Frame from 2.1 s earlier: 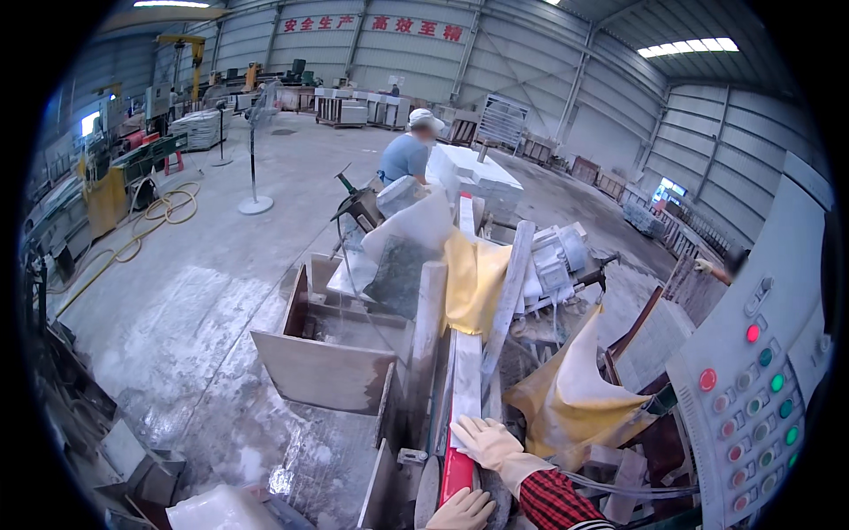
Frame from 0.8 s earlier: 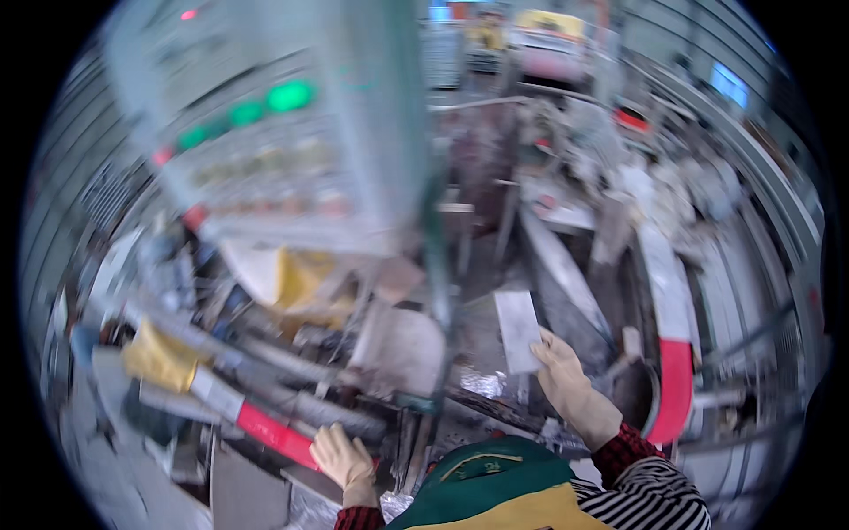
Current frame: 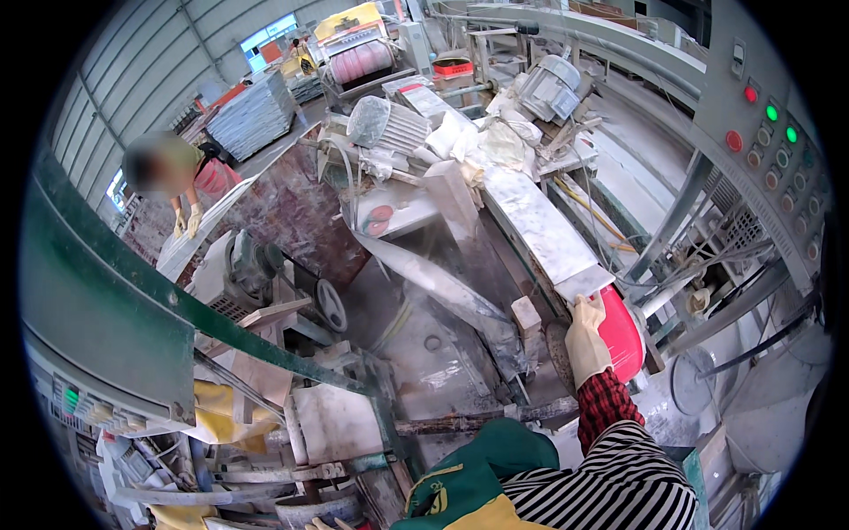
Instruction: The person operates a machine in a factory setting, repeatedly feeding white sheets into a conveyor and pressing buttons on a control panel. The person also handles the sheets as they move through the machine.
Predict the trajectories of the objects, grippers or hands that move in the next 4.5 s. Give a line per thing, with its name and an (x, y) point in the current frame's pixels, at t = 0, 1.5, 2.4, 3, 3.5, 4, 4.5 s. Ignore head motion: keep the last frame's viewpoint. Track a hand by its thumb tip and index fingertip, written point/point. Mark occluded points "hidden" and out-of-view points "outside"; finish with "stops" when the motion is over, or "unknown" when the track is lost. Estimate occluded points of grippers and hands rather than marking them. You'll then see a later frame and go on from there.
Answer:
left hand: (337, 519)/(313, 518) (300, 518)/(287, 520) (308, 522)/(293, 521) (302, 524)/(280, 519) (303, 519)/(289, 514) (306, 524)/(284, 520) (310, 522)/(287, 521)
right hand: (575, 297)/(588, 284) (376, 408)/(363, 412) (318, 521)/(296, 512) (328, 522)/(311, 514) outside/(262, 527) outside outside/(231, 526)

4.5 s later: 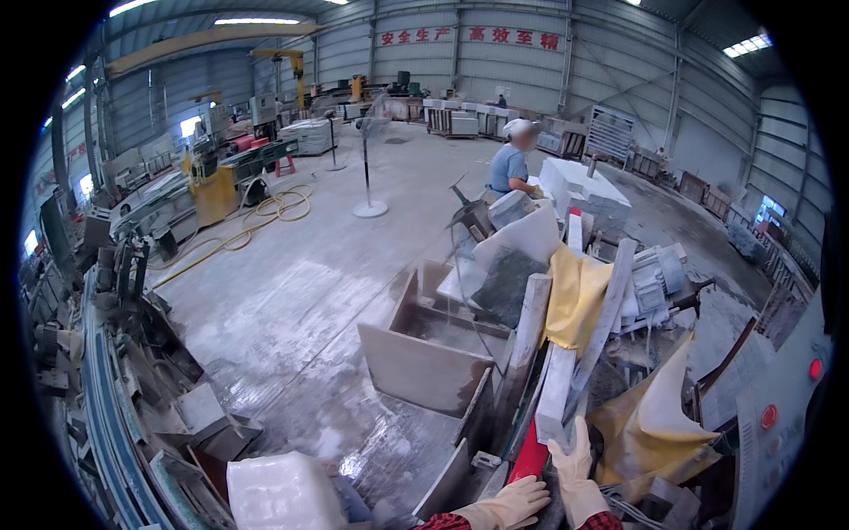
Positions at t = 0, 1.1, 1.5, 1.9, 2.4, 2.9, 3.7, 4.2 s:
small white stone tile: (552, 421) outside hidden hidden hidden hidden hidden hidden
left hand: (536, 521)/(551, 498) outside/(535, 519) (524, 528)/(543, 513) (521, 523)/(538, 505) (522, 512)/(533, 491) (527, 504)/(544, 485) outside/(540, 511) outside/(540, 522)
right hand: (553, 443)/(578, 419) outside unknown

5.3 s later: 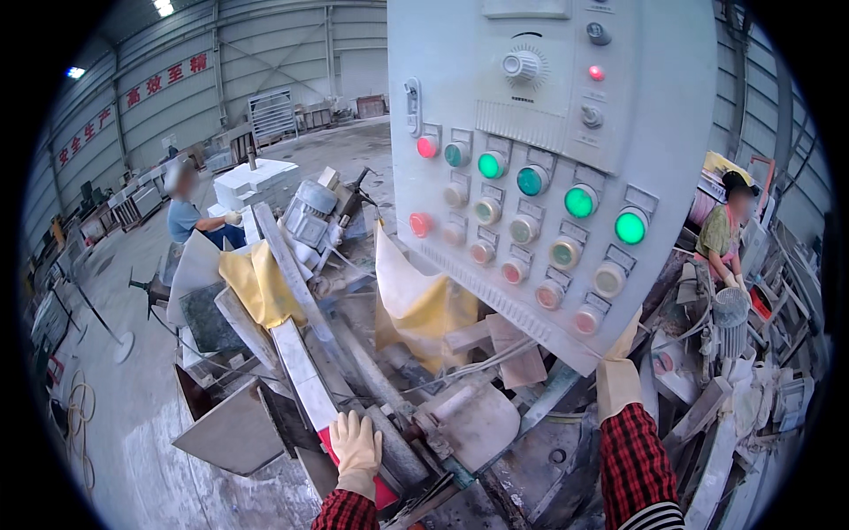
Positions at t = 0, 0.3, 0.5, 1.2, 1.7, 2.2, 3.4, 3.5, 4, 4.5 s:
small white stone tile: (320, 411) (320, 411) (320, 411) (320, 411) (320, 411) (320, 411) (320, 411) (320, 411) (320, 411) (294, 437)
left hand: (379, 435)/(367, 419) (383, 438)/(374, 425) (385, 440)/(376, 427) (389, 446)/(381, 431) (393, 452)/(384, 436) (396, 457)/(387, 439) (407, 472)/(396, 450) (411, 473)/(400, 450) (411, 474)/(416, 458) (415, 474)/(420, 461)
right hand: (605, 300)/(623, 283) (605, 304)/(628, 285) (609, 304)/(627, 286) (605, 303)/(627, 285) (611, 300)/(622, 282) (610, 299)/(625, 283) (618, 297)/(622, 281) (622, 297)/(626, 282) (416, 456)/(421, 426) (343, 456)/(353, 417)

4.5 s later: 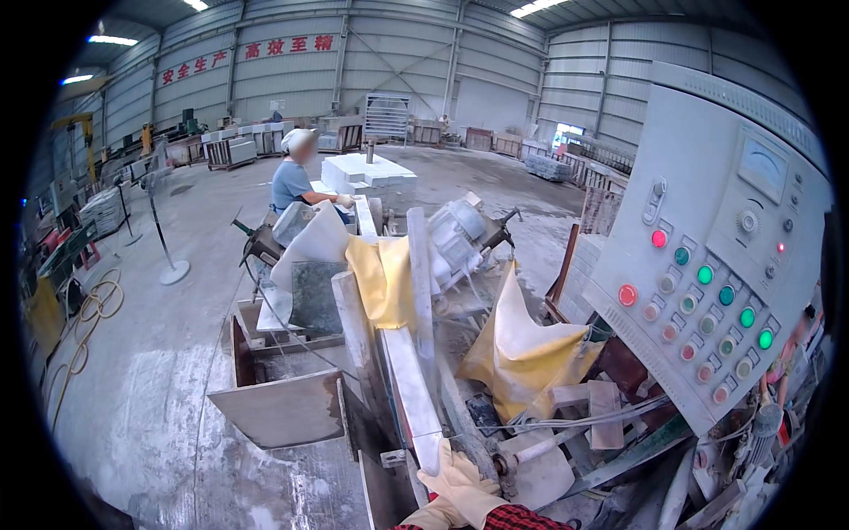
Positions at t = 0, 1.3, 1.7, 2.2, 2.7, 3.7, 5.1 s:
small white stone tile: (422, 416) (422, 416) (422, 416) (422, 416) (422, 416) (422, 437) hidden
left hand: (491, 507)/(500, 496) (450, 477)/(437, 453) (443, 477)/(436, 447) (442, 481)/(433, 455) (476, 472)/(485, 455) (485, 498)/(491, 469) (461, 467)/(460, 451)

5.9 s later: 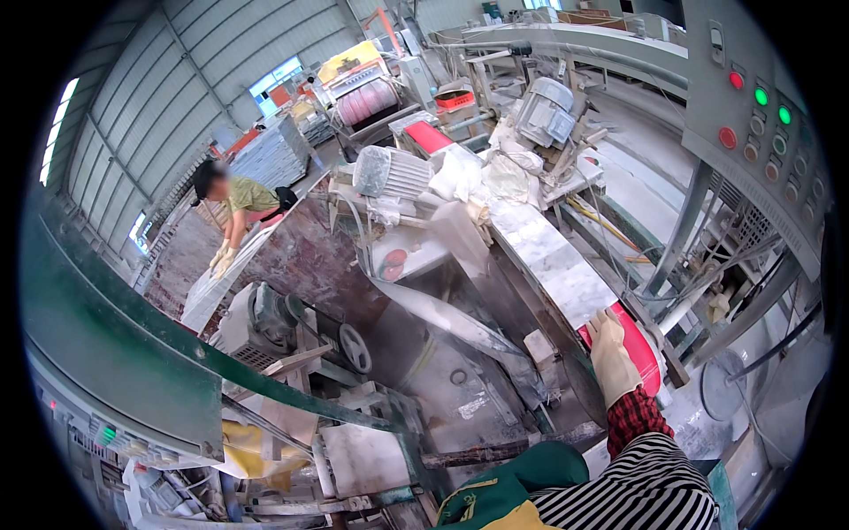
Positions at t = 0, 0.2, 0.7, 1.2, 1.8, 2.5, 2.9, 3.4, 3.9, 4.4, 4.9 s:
small white stone tile: hidden hidden outside outside outside outside (355, 484) (576, 327) (582, 311) (582, 300) (582, 300)
right hand: (601, 313)/(607, 309) (594, 309)/(601, 302) (430, 428)/(425, 422) (349, 497)/(340, 488) outside outside/(290, 529) (390, 475)/(374, 463) (577, 333)/(581, 319) (579, 317)/(589, 305) (594, 318)/(599, 308) (452, 416)/(446, 406)

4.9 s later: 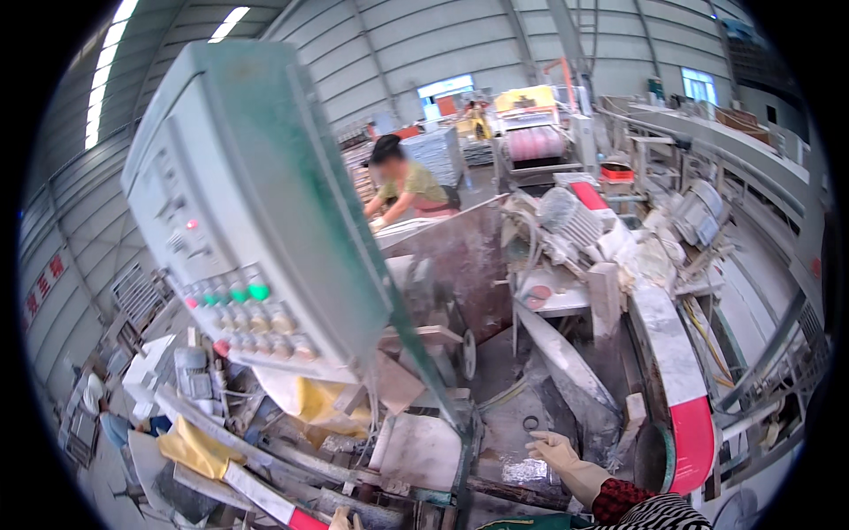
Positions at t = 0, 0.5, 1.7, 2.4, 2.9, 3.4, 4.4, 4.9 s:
small white stone tile: (279, 509) hidden hidden (627, 412) (692, 399) (686, 394) stops
left hand: (355, 518)/(345, 507) (306, 499)/(275, 498) (329, 513)/(303, 504) (519, 494)/(520, 462) (475, 488)/(469, 476) (424, 497)/(425, 487) (337, 503)/(323, 495) (340, 508)/(324, 499)
right hand: (536, 442)/(533, 433) (480, 458)/(478, 448) (501, 481)/(496, 476) (609, 431)/(637, 411) (675, 416)/(701, 409) (689, 413)/(695, 413) (426, 345)/(439, 302) (394, 304)/(403, 281)

